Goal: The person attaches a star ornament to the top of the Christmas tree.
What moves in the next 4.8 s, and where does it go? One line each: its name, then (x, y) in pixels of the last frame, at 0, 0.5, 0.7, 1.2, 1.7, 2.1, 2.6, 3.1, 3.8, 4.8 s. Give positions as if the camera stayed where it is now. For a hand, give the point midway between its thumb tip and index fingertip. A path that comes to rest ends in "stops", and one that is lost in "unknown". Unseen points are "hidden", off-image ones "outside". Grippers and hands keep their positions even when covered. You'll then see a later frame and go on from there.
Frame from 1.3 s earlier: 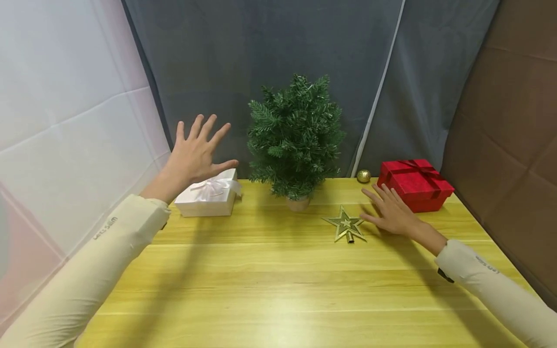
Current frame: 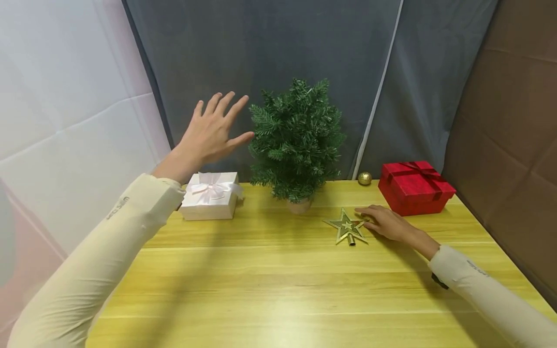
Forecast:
gold star tree topper: (347, 228) (347, 228) (347, 228) (347, 227) (347, 223) (346, 220) (344, 225) (350, 214) (365, 187) (381, 141)
left hand: (239, 116) (250, 103) (253, 100) (262, 99) (263, 105) stops
right hand: (347, 217) (346, 217) (346, 217) (347, 217) (349, 216) (350, 216) (347, 215) (354, 205) (369, 180) (388, 136)

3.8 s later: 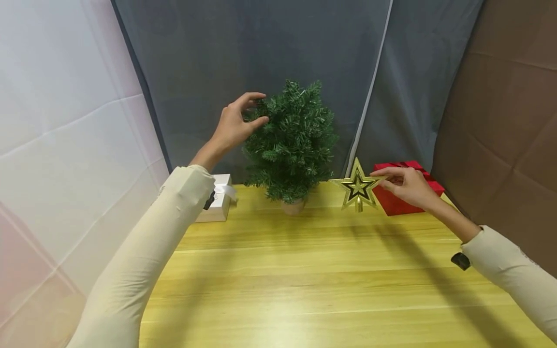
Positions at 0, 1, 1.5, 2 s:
gold star tree topper: (358, 187) (372, 142) (369, 113) (361, 87)
right hand: (361, 180) (379, 137) (379, 107) (373, 79)

